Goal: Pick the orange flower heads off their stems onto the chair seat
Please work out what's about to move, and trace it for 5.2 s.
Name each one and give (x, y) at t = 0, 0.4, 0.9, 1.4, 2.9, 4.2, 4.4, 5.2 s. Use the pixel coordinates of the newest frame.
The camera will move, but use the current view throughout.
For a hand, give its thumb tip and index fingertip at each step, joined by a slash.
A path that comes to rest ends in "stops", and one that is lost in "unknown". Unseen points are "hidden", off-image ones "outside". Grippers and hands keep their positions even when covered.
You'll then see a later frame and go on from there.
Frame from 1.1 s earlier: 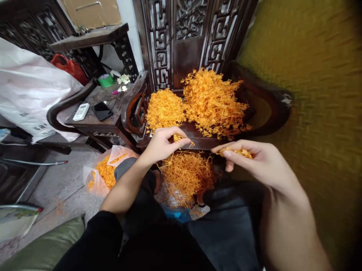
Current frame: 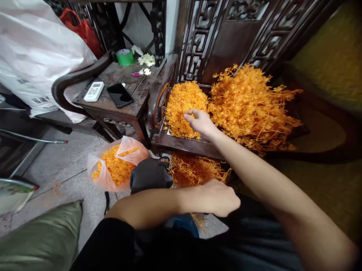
branching orange flower stem: hidden hidden hidden (271, 135) (289, 151) (258, 153) (260, 159) (249, 161)
right hand: (184, 115)/(185, 115) (173, 115)/(172, 110) (211, 98)/(208, 93) (276, 133)/(277, 125) (352, 122)/(333, 124) (314, 116)/(269, 121) (312, 110)/(281, 125) (281, 128)/(258, 138)

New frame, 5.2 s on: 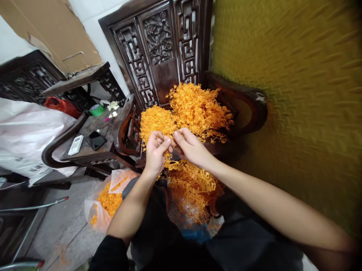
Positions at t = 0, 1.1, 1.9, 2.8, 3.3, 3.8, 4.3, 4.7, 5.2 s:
branching orange flower stem: (172, 158) (173, 158) (169, 165) (171, 159) (172, 159) (186, 132) (180, 143) (172, 151) (166, 143)
left hand: (173, 139)/(162, 139) (162, 134)/(163, 127) (166, 134)/(161, 132) (174, 144)/(168, 139) (161, 137)/(155, 131) (155, 132)/(156, 140) (167, 129)/(167, 128) (164, 130)/(163, 133) (170, 137)/(169, 137)
right hand: (173, 133)/(175, 141) (167, 141)/(169, 137) (163, 153)/(169, 143) (173, 138)/(177, 142) (183, 124)/(182, 122) (187, 121)/(188, 126) (188, 128)/(188, 131) (183, 133)/(197, 139) (177, 136)/(173, 136)

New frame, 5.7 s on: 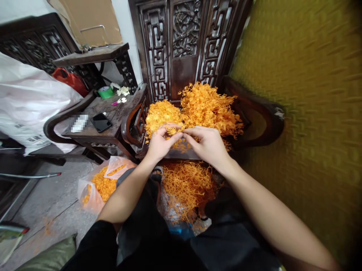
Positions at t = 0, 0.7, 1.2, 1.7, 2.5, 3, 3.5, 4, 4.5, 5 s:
branching orange flower stem: (178, 139) (177, 149) (186, 160) (185, 161) (179, 158) (173, 161) (169, 167) (161, 168) (160, 153) (194, 150)
left hand: (183, 134)/(181, 128) (187, 130)/(179, 135) (191, 137)/(184, 141) (189, 136)/(186, 146) (176, 135)/(175, 145) (183, 133)/(186, 140) (187, 142)/(188, 151) (175, 131)/(177, 139) (149, 114)/(158, 118) (185, 135)/(184, 154)
right hand: (185, 134)/(180, 134) (189, 125)/(193, 132) (202, 114)/(204, 120) (192, 118)/(196, 129) (212, 112)/(215, 121) (196, 112)/(191, 120) (208, 112)/(200, 111) (209, 111)/(208, 121) (169, 148)/(167, 142) (197, 126)/(197, 126)

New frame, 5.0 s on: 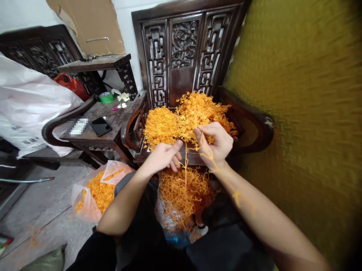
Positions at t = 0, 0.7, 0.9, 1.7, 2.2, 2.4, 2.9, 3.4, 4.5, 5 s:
branching orange flower stem: (191, 154) (181, 155) (182, 153) (176, 141) (180, 159) (174, 160) (173, 161) (176, 159) (167, 161) (172, 164)
handful of orange flower heads: hidden hidden hidden (190, 137) (198, 135) (187, 140) (184, 142) (190, 142) (216, 135) (199, 141)
left hand: (183, 140)/(182, 158) (180, 140)/(171, 138) (181, 140)/(172, 139) (182, 138)/(179, 140) (176, 139)/(174, 150) (179, 141)/(174, 153) (176, 137)/(172, 149) (178, 135)/(175, 146) (148, 121)/(152, 139) (179, 143)/(175, 155)
right hand: (194, 132)/(194, 132) (199, 127)/(195, 130) (189, 128)/(191, 140) (181, 134)/(184, 138) (191, 131)/(191, 128) (174, 141)/(173, 136) (174, 140)/(177, 140) (180, 140)/(183, 144) (202, 127)/(202, 135) (189, 138)/(180, 127)

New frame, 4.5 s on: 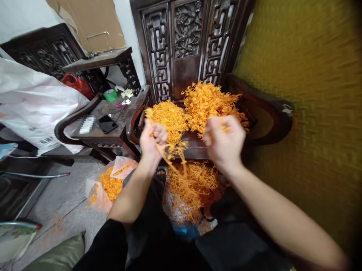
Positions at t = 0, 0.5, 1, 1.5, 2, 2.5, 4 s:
branching orange flower stem: (173, 156) (178, 159) (177, 157) (177, 159) (159, 177) (158, 171) (182, 167)
handful of orange flower heads: (225, 128) (205, 135) (199, 135) (217, 126) (231, 117) (176, 167) (192, 140)
left hand: (152, 116)/(156, 135) (185, 137)/(181, 150) (187, 141)/(182, 154) (184, 145)/(177, 160) (171, 141)/(165, 158) (163, 135)/(166, 150) (185, 140)/(182, 143)
right hand: (210, 119)/(209, 129) (195, 132)/(186, 121) (186, 140)/(187, 138) (205, 123)/(207, 121) (208, 114)/(213, 121) (161, 160)/(169, 166) (176, 147)/(179, 127)

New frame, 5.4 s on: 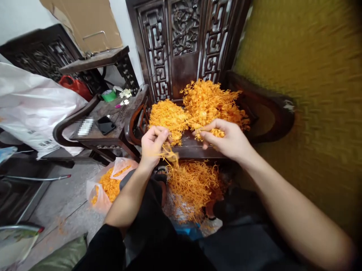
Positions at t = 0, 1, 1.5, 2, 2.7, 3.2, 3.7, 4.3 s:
branching orange flower stem: (169, 154) (148, 152) (143, 155) (140, 159) (179, 157) (183, 155) (171, 159) (175, 161)
handful of orange flower heads: (215, 133) (186, 126) (156, 131) hidden hidden hidden hidden hidden
small pinch of orange flower heads: hidden hidden hidden hidden (184, 134) (216, 128) hidden hidden
left hand: (167, 129)/(162, 139) (147, 128)/(144, 131) (136, 134)/(137, 143) (132, 134)/(135, 140) (178, 139)/(182, 142) (174, 134)/(170, 147) (157, 127)/(157, 138) (165, 138)/(159, 148)
right hand: (201, 131)/(203, 132) (182, 115)/(183, 123) (151, 138)/(147, 127) (151, 135)/(151, 135) (172, 137)/(174, 128) (208, 128)/(208, 125) (187, 138)/(195, 145) (205, 111)/(208, 122)

